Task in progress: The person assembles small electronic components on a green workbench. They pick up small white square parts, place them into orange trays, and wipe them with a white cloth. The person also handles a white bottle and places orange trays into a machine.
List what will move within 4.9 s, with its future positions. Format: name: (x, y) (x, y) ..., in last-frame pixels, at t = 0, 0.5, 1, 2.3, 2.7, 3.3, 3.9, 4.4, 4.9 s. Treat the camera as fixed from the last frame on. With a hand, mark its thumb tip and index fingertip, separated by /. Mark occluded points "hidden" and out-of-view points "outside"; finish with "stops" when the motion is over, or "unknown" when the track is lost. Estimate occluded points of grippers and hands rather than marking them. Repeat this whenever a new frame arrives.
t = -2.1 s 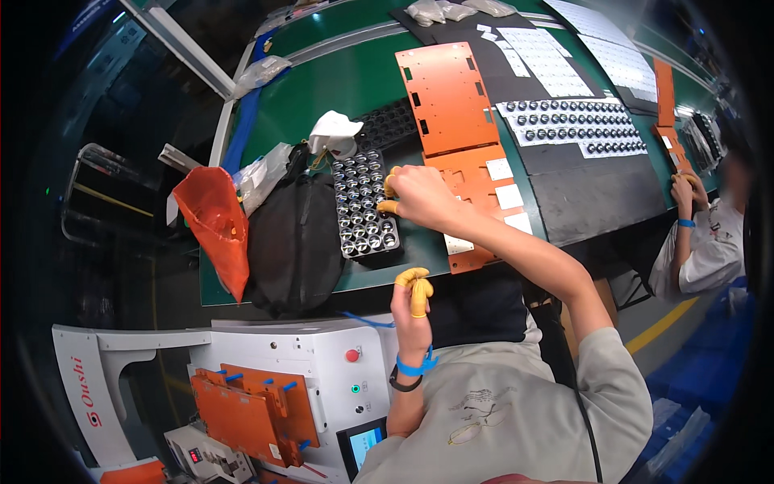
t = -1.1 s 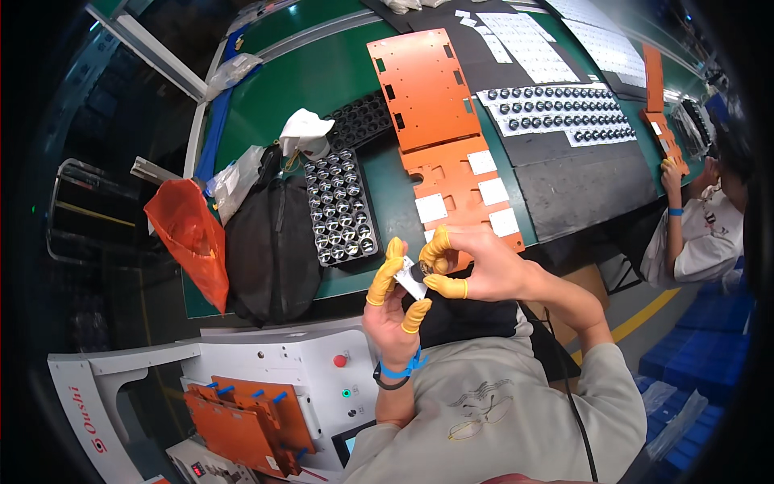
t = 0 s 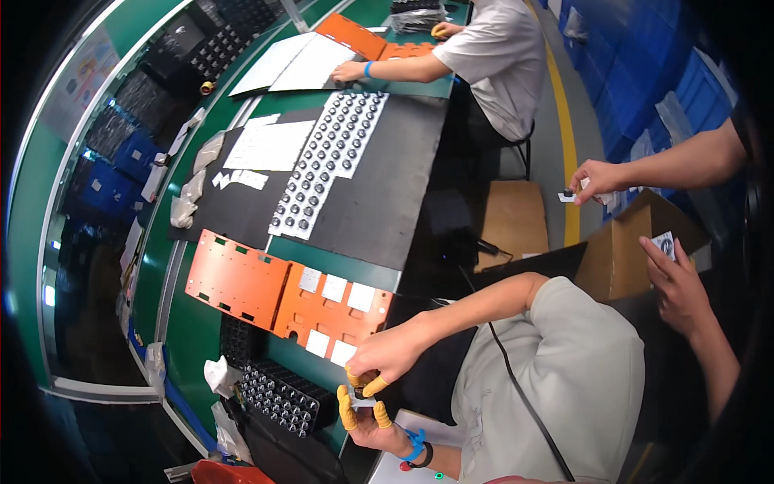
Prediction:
white square circuit board: (363, 402) (355, 407) (349, 381) (309, 346) (293, 331) stops
small round black component: (360, 393) (355, 394) (353, 369) hidden hidden hidden hidden hidden hidden
left hand: (379, 402)/(341, 395) (376, 400)/(338, 398) (372, 366)/(336, 370) (310, 353)/(314, 355) (295, 339)/(297, 346) (294, 334)/(302, 346) (292, 336)/(305, 351) stops
right hand: (370, 393)/(365, 384) (365, 395)/(356, 386) (377, 368)/(351, 360) (354, 330)/(332, 321) (360, 314)/(340, 306) (356, 333)/(338, 330) (365, 344)/(349, 341) (364, 351)/(347, 345) (367, 355)/(353, 350)

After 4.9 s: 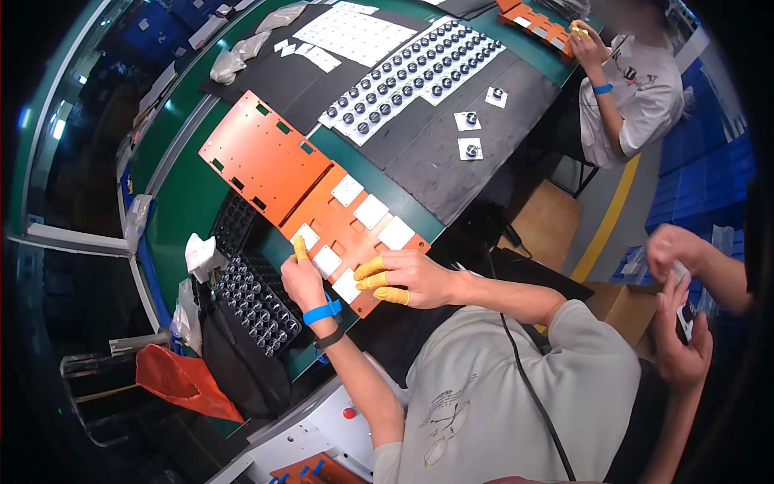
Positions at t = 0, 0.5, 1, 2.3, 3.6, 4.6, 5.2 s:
orange hinged tray: (307, 197) (307, 197) (307, 197) (340, 245) (265, 222) outside outside
left hand: (297, 239)/(304, 263) (301, 241)/(305, 260) (308, 262)/(310, 260) (384, 293)/(357, 294) outside/(338, 475) outside outside
right hand: (377, 299)/(364, 287) (383, 289)/(370, 278) (392, 273)/(382, 265) (418, 254)/(390, 233) (381, 167)/(335, 151) outside/(256, 480) outside

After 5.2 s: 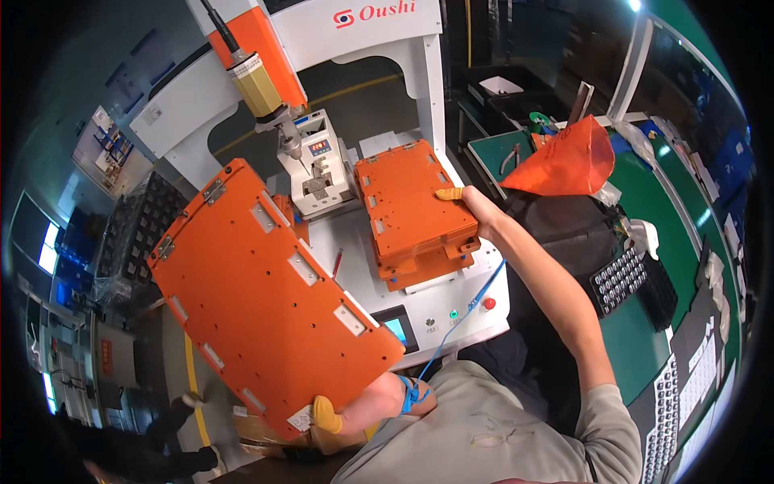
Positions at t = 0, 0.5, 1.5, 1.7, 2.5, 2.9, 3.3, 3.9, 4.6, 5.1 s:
orange hinged tray with white label: (269, 302) (266, 305) (604, 258) (647, 328) outside outside outside outside outside outside
black cable: (427, 434) (427, 434) (427, 434) (427, 434) (427, 434) (427, 434) (427, 434) (427, 434) (427, 434) (416, 464)
left hand: (302, 403)/(275, 383) (300, 414)/(284, 394) (429, 316)/(453, 280) (516, 316)/(543, 300) (568, 437)/(575, 440) (549, 468)/(546, 468) (543, 409)/(537, 412) (527, 364)/(525, 369) (552, 384)/(547, 387) (528, 371)/(525, 378)
right hand: (439, 193)/(427, 198) (427, 192)/(443, 189) (506, 376)/(497, 362) (531, 393)/(523, 379) outside outside outside outside (466, 480)/(465, 483) (459, 425)/(443, 427)

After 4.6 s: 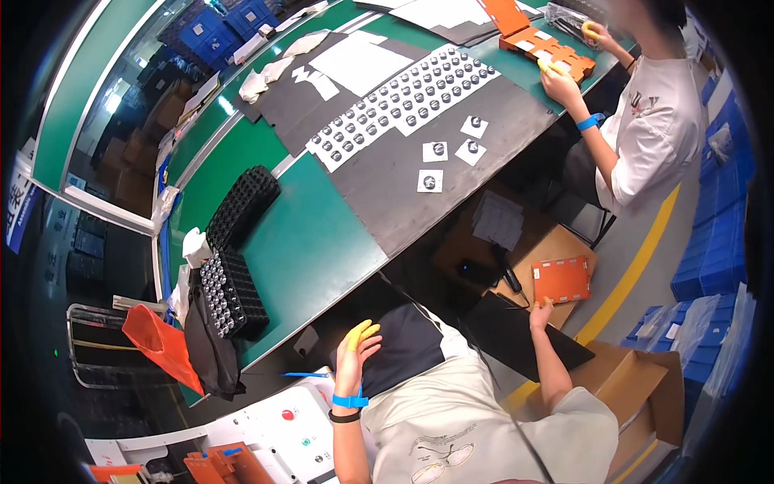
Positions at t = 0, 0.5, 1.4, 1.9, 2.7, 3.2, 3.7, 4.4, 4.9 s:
black cable: (508, 411) (494, 405) (496, 342) (431, 274) (517, 305) (418, 407) stops
left hand: (354, 330)/(368, 322) (354, 351)/(369, 342) (352, 344)/(367, 334) (356, 340)/(371, 332) (371, 337)/(384, 331) (360, 349)/(374, 341) (334, 273)/(330, 275) (318, 266)/(324, 279) (324, 267)/(328, 278)
right hand: (539, 300)/(545, 296) (470, 345)/(477, 357) (449, 277)/(454, 276) (488, 233)/(480, 230) (528, 255)/(529, 252) (581, 270)/(585, 268) (336, 267)/(328, 252) (337, 290)/(326, 251) (299, 249)/(286, 232)

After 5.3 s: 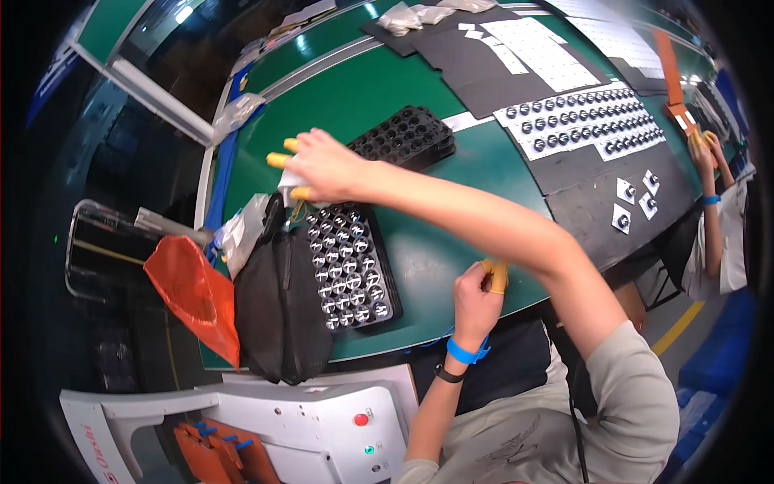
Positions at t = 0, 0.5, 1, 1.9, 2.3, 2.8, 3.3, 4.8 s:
white cloth: (291, 181) (255, 151) (491, 196) (481, 203) (486, 205) (486, 210) stops
small white bottle: (312, 186) (299, 181) (499, 225) (511, 231) (531, 221) stops
right hand: (296, 193)/(274, 159) (272, 157)/(256, 136) (502, 208)/(483, 165) (469, 201)/(474, 175) (477, 200)/(478, 185) (477, 203)/(479, 190) (477, 206)/(476, 193) (479, 208)/(483, 183)

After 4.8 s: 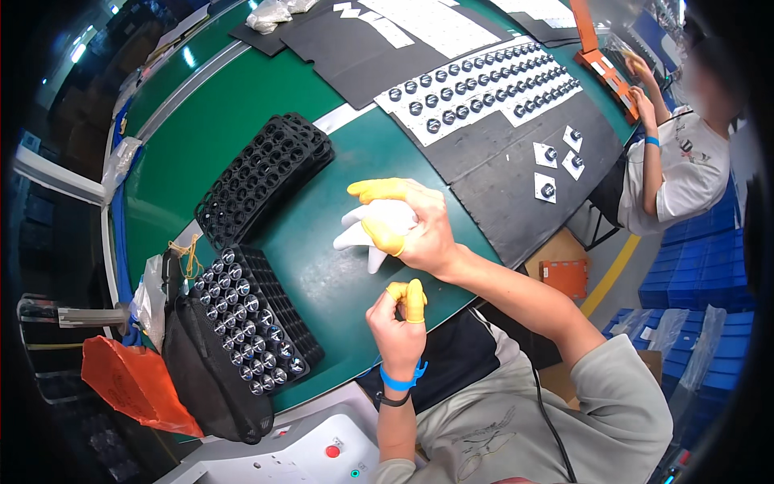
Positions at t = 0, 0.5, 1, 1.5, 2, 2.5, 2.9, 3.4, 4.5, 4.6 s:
white cloth: (380, 225) (379, 227) (381, 221) (389, 217) (337, 204) (317, 217) (396, 216) (398, 218) (386, 222) (383, 222)
left hand: (421, 283)/(415, 297) (421, 284)/(414, 298) (414, 283)/(413, 297) (406, 249)/(370, 229) (332, 228)/(330, 219) (322, 233)/(319, 220) (401, 244)/(391, 209) (408, 195)/(377, 172) (378, 194)/(365, 196) (377, 195)/(364, 196)
right hand: (367, 226)/(365, 196) (363, 229)/(363, 198) (364, 241)/(368, 176) (411, 236)/(409, 195) (400, 182)/(396, 148) (479, 219)/(473, 199) (514, 231)/(508, 218) (516, 255)/(511, 244) (490, 305)/(505, 268) (475, 320)/(489, 280)

